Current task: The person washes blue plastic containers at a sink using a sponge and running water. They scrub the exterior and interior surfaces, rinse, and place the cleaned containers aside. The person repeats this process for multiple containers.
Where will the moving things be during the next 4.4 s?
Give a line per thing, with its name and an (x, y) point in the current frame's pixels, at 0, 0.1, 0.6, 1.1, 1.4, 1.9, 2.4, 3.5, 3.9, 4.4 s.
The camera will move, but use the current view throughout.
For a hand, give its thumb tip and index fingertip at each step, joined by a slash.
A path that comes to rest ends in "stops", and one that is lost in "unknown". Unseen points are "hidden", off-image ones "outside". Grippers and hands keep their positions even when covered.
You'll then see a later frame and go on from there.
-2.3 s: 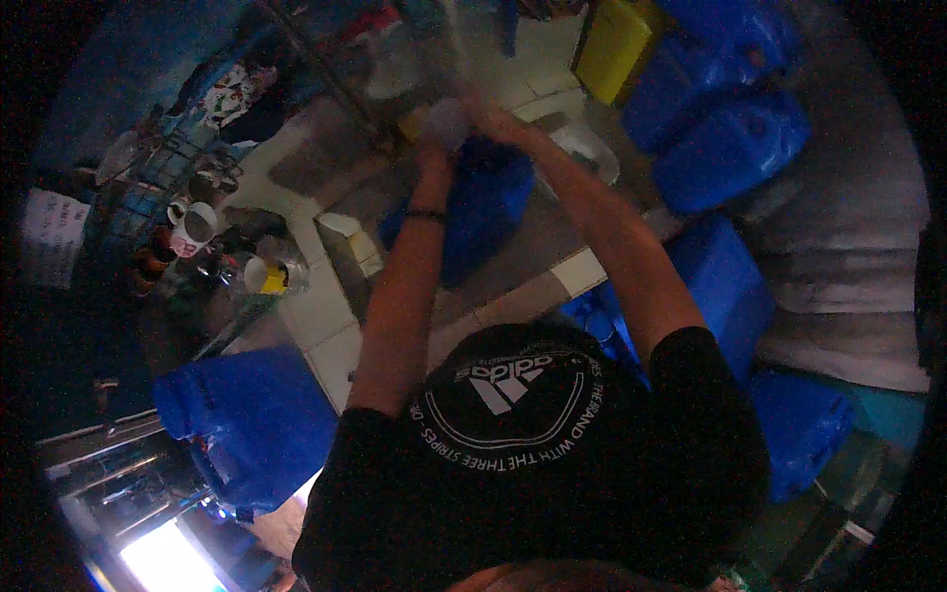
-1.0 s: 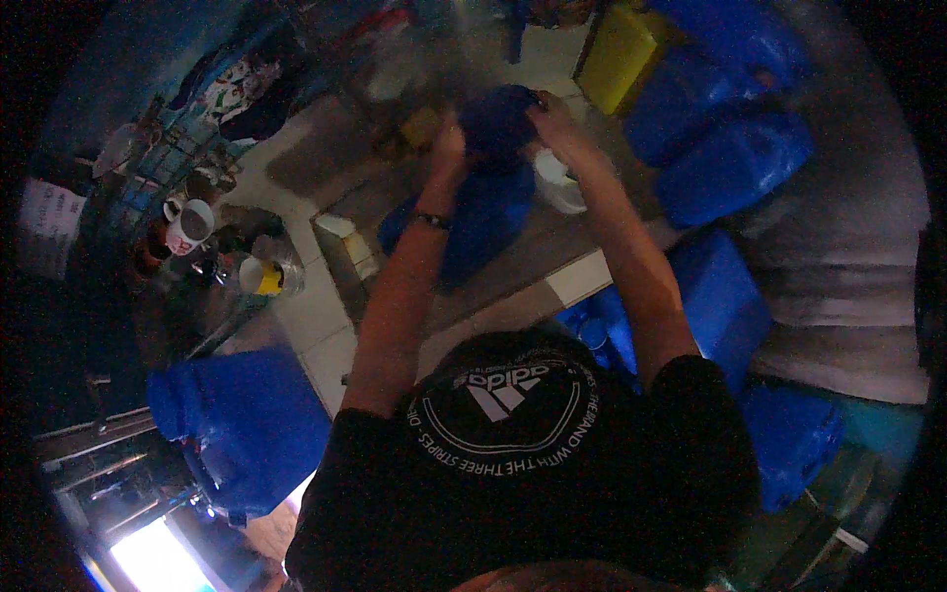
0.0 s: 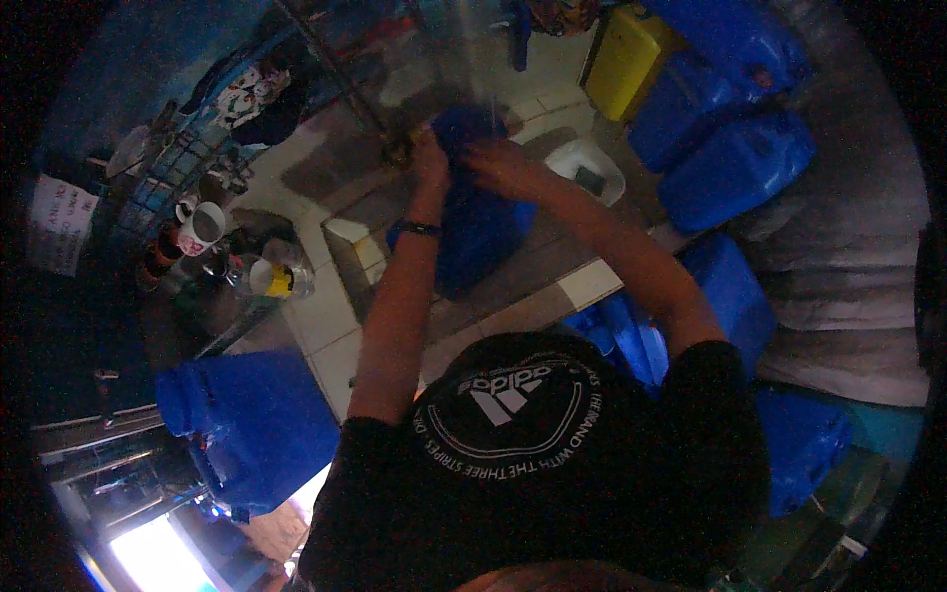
blue screw cap: (468, 142) (480, 140) (567, 111) (487, 153) (482, 151) (489, 153) (627, 150) (463, 130) (463, 135) (475, 132)
translucent white inner lid: hidden hidden (499, 138) (424, 151) (385, 172) (401, 184) (520, 123) (458, 161) (462, 160) (468, 159)
left hand: (436, 123)/(445, 126) (437, 124)/(447, 125) (488, 132)/(483, 124) (429, 144)/(425, 130) (398, 189)/(393, 173) (411, 180)/(392, 171) (524, 121)/(511, 105) (441, 148)/(437, 148) (460, 151)/(448, 148) (459, 151)/(445, 146)
right hand: (485, 167)/(463, 157) (510, 171)/(484, 161) (575, 112)/(570, 103) (500, 191)/(483, 177) (495, 197)/(480, 180) (512, 195)/(497, 178) (632, 174)/(629, 164) (492, 161)/(477, 153) (469, 155)/(462, 149) (494, 134)/(496, 123)

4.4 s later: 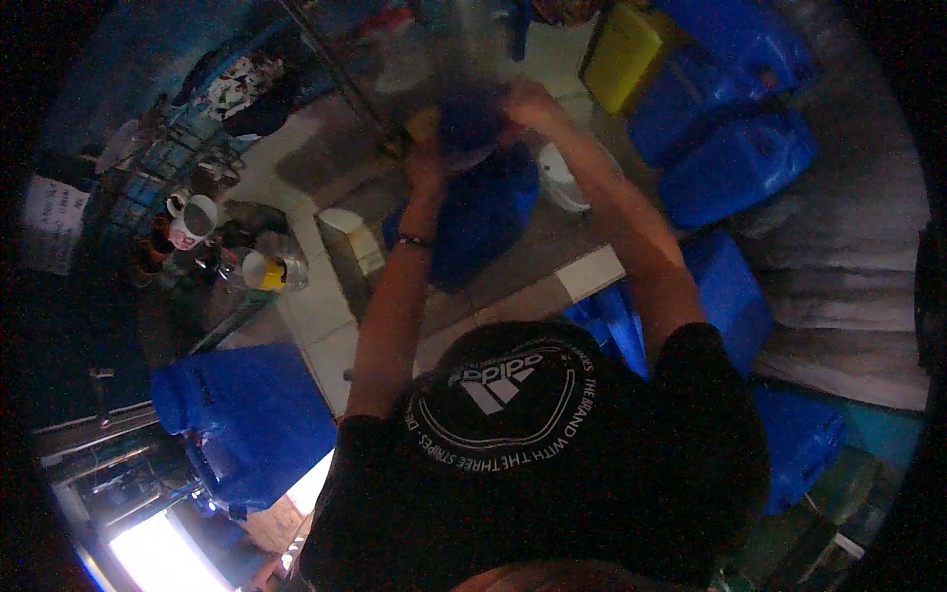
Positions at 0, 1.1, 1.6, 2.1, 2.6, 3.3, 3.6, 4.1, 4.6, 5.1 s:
blue screw cap: (471, 121) (485, 145) (465, 136) (478, 118) (476, 144) (476, 130) (467, 136) (439, 141) (412, 147) (406, 167)
translucent white inner lid: (463, 148) (486, 84) (436, 133) (488, 136) (424, 123) (435, 131) (453, 132) hidden hidden hidden
left hand: (454, 140)/(440, 135) (484, 98)/(484, 82) (434, 141)/(412, 131) (485, 148)/(471, 119) (435, 132)/(420, 124) (426, 128)/(428, 120) (457, 130)/(445, 112) (533, 120)/(528, 95) (424, 164)/(417, 148) (425, 185)/(413, 172)
right hand: (491, 123)/(492, 112) (491, 168)/(491, 140) (467, 124)/(468, 112) (471, 97)/(469, 93) (484, 139)/(480, 119) (477, 118)/(472, 96) (449, 111)/(443, 115) (501, 86)/(500, 80) (472, 152)/(463, 145) (477, 166)/(470, 167)

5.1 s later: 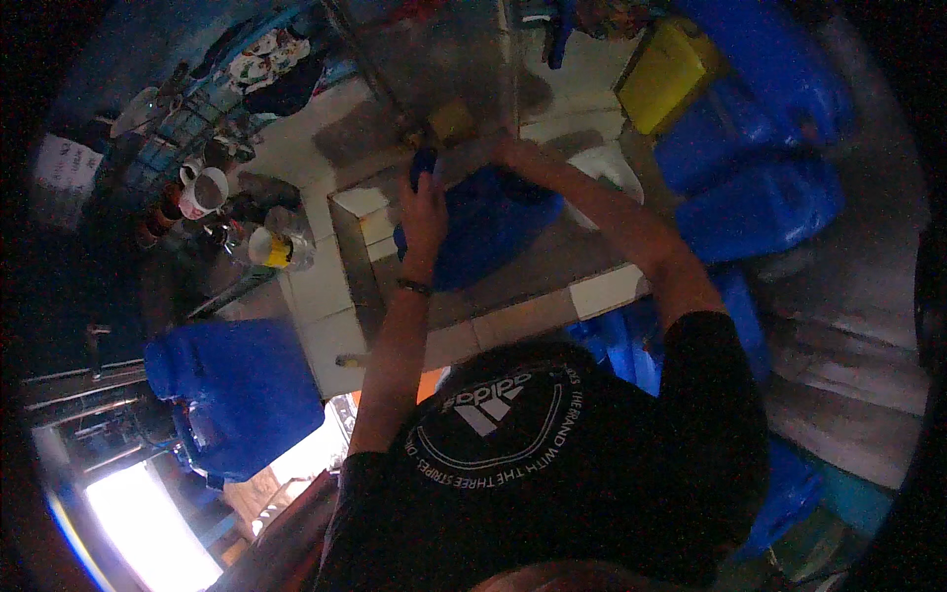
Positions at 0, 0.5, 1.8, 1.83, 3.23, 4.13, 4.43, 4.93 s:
blue plastic water container: (485, 225) (485, 225) (459, 205) (461, 206) (463, 225) (436, 219) (444, 213) (481, 211)
left hand: (440, 187)/(430, 172) (434, 175)/(425, 156) (433, 183)/(429, 162) (432, 183)/(429, 162) (432, 180)/(422, 162) (434, 168)/(430, 147) (442, 169)/(438, 149) (443, 175)/(442, 159)
right hand: (497, 171)/(490, 171) (509, 147)/(508, 132) (501, 151)/(520, 133) (498, 148)/(514, 129) (498, 146)/(497, 139) (526, 145)/(517, 148) (523, 142)/(516, 143) (500, 175)/(497, 166)

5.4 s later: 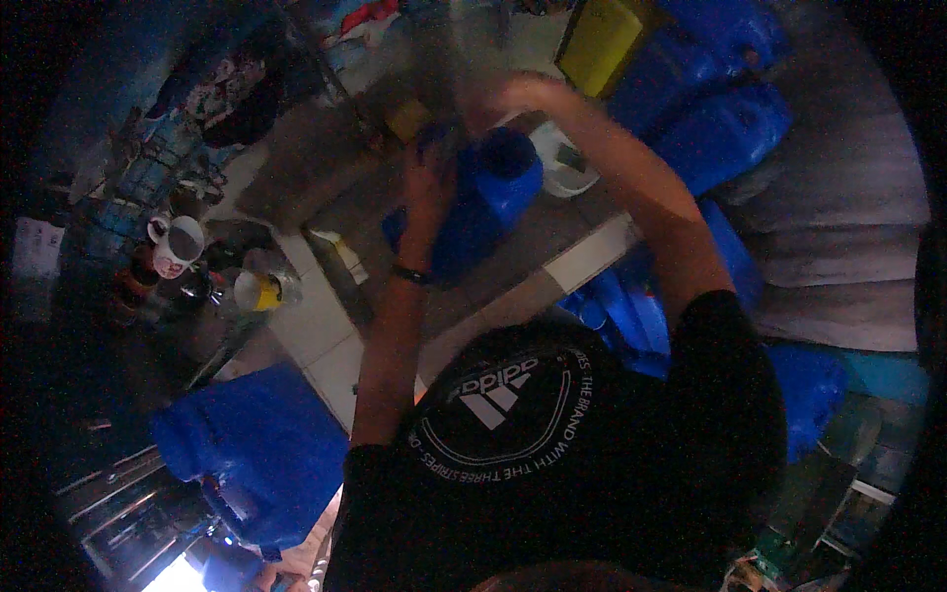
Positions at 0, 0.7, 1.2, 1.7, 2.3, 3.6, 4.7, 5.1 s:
blue plastic water container: (471, 207) (471, 207) (477, 197) (488, 192) (475, 198) (418, 265) (408, 232) (432, 184)
blue screw cap: (438, 147) (502, 95) (345, 187) (406, 229) (398, 256) (347, 232) (325, 290) (329, 295)
translucent white inner lid: (445, 147) (503, 90) (346, 187) (408, 229) (399, 258) (347, 232) (327, 288) (329, 295)
left hand: (451, 160)/(441, 138) (526, 104)/(518, 80) (338, 180)/(332, 172) (403, 245)/(392, 241) (394, 259)/(385, 256) (323, 232)/(319, 233) (301, 280)/(296, 287) (300, 300)/(294, 297)
right hand: (466, 111)/(466, 118) (466, 202)/(451, 200) (477, 201)/(472, 204) (540, 181)/(545, 161) (537, 176)/(540, 147) (487, 191)/(480, 183) (432, 156)/(423, 148) (453, 138)/(443, 124)

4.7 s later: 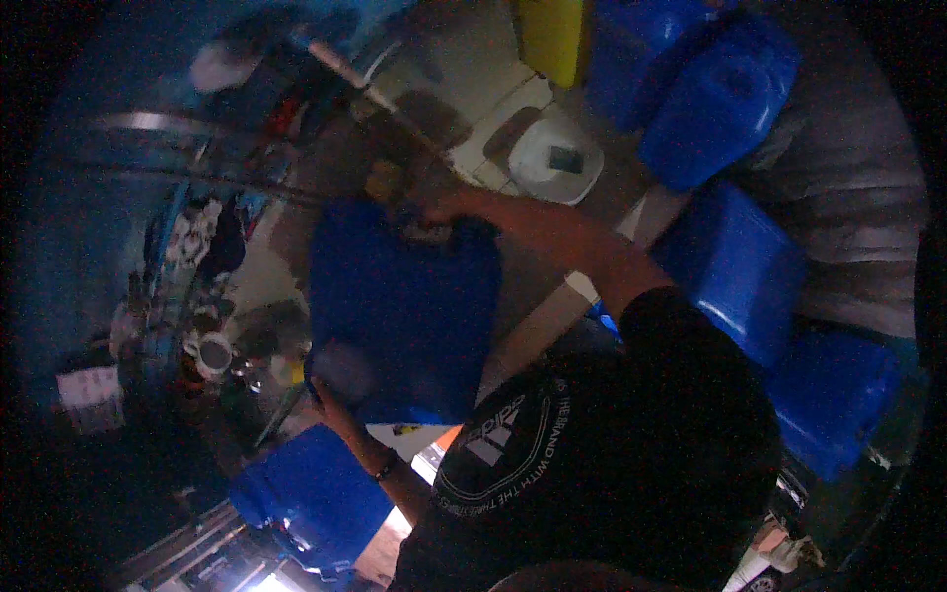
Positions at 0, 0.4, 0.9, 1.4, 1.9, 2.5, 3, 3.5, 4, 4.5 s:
blue plastic water container: (404, 314) (414, 269) (462, 244) (454, 256) (447, 287) stops
blue screw cap: (342, 374) (349, 374) (350, 384) (351, 352) (417, 190) (459, 168) (448, 181) (458, 181) (395, 177) (408, 178)
translucent white inner lid: (343, 373) (349, 374) (350, 384) (351, 351) (417, 191) (459, 168) (447, 184) (432, 158) (349, 182) (416, 183)
left hand: (317, 376)/(319, 372) (323, 385)/(321, 376) (324, 395)/(326, 386) (323, 359)/(326, 349) (389, 197)/(381, 194) (440, 168)/(435, 159) (431, 158)/(426, 144) (434, 148)/(425, 115) (342, 195)/(347, 186) (405, 183)/(389, 163)
right hand: (418, 224)/(411, 213) (428, 211)/(418, 193) (445, 247)/(447, 244) (468, 248)/(461, 236) (399, 161)/(392, 149) (479, 159)/(474, 156) (473, 171)/(471, 164) (484, 174)/(483, 164) (402, 164)/(399, 147) (363, 162)/(358, 164)

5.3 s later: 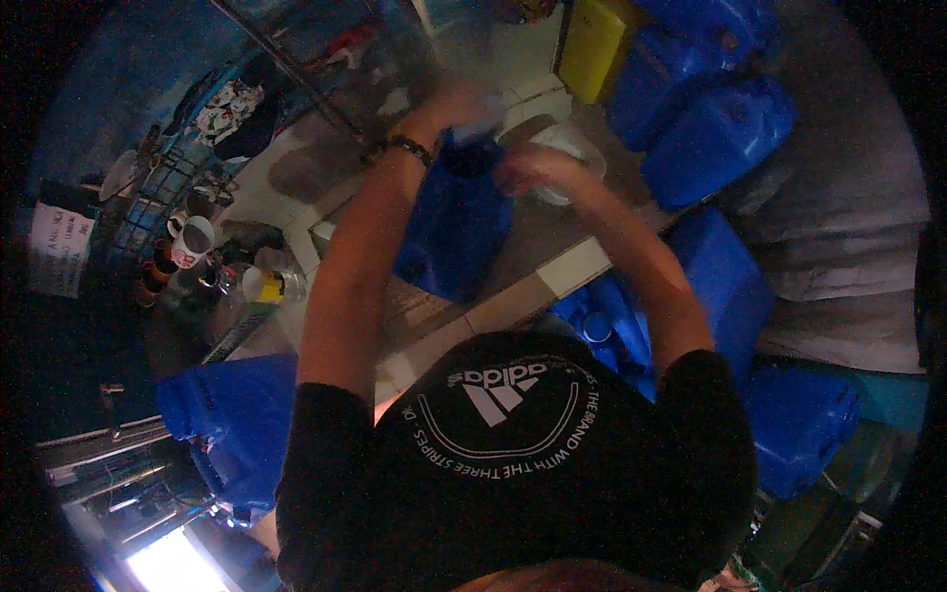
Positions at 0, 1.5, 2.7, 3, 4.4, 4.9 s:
blue plastic water container: (453, 219) (483, 203) (431, 188) (452, 206) (340, 233) (311, 253)
blue screw cap: (473, 115) (395, 230) (352, 255) (374, 248) (414, 175) (384, 155)
translucent white inner lid: (475, 110) (397, 230) (351, 256) (373, 250) hidden (382, 154)
left hand: (490, 118)/(484, 102) (385, 234)/(401, 230) (359, 265)/(364, 262) (372, 260)/(377, 262) (406, 158)/(397, 139) (372, 154)/(348, 152)
right hand: (498, 168)/(490, 174) (529, 190)/(533, 170) (514, 168)/(516, 140) (516, 173)/(517, 156) (453, 336)/(433, 317) (446, 306)/(427, 282)

